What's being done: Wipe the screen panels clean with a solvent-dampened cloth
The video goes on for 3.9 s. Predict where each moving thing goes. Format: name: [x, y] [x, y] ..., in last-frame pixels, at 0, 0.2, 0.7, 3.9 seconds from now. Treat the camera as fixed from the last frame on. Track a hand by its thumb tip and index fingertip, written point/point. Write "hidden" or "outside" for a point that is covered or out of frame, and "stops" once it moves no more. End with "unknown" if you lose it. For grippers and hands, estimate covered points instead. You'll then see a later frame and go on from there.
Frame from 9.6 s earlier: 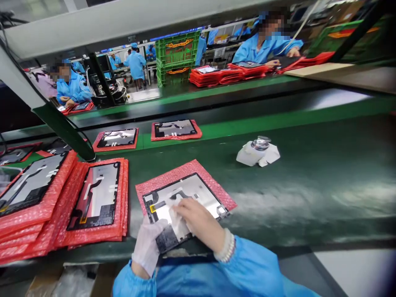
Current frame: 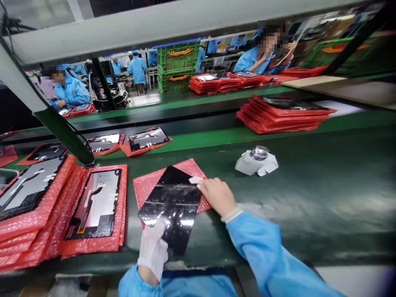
screen panel: [171, 210] [165, 187] [173, 185] hidden
screen panel: [96, 204] [96, 204] [96, 204] [188, 223]
white wiping cloth: [196, 181] [225, 178] [195, 169] [191, 224]
left hand: [166, 223]/[168, 226] [156, 215]/[156, 206] [159, 210]/[153, 192] [174, 227]/[174, 220]
right hand: [199, 191]/[202, 197] [228, 173]/[223, 176] [194, 170]/[199, 176] [194, 225]/[184, 227]

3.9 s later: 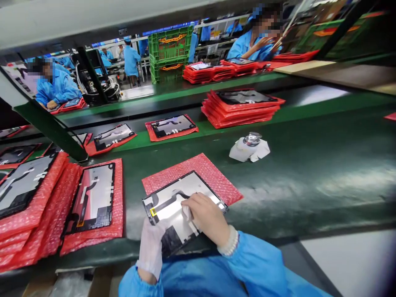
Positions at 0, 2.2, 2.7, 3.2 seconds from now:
screen panel: [184, 210] hidden hidden [183, 194]
white wiping cloth: [187, 212] hidden [227, 188] [203, 169]
right hand: [189, 212]/[180, 215] [159, 203]/[163, 206] [226, 186]/[221, 193] [203, 168]/[208, 173]

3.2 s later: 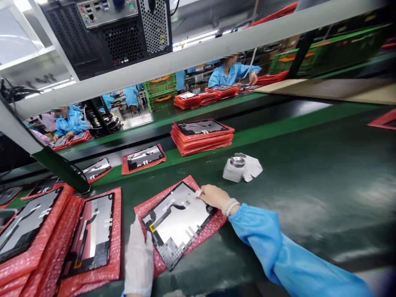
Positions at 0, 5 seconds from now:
screen panel: [202, 127] [144, 145]
stack of panels in red bubble wrap: [202, 138] [151, 153]
left hand: [152, 239]/[147, 220] [112, 162]/[118, 163]

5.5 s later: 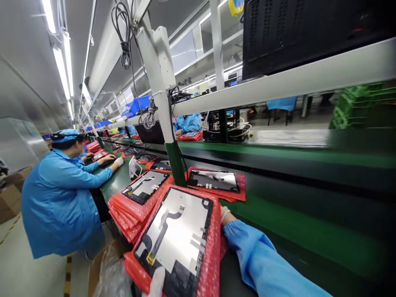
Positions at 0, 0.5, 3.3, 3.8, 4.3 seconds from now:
screen panel: [228, 219] [173, 221] hidden outside outside
stack of panels in red bubble wrap: [227, 237] [174, 237] [178, 225] stops
red bubble wrap sleeve: [230, 235] [174, 235] outside stops

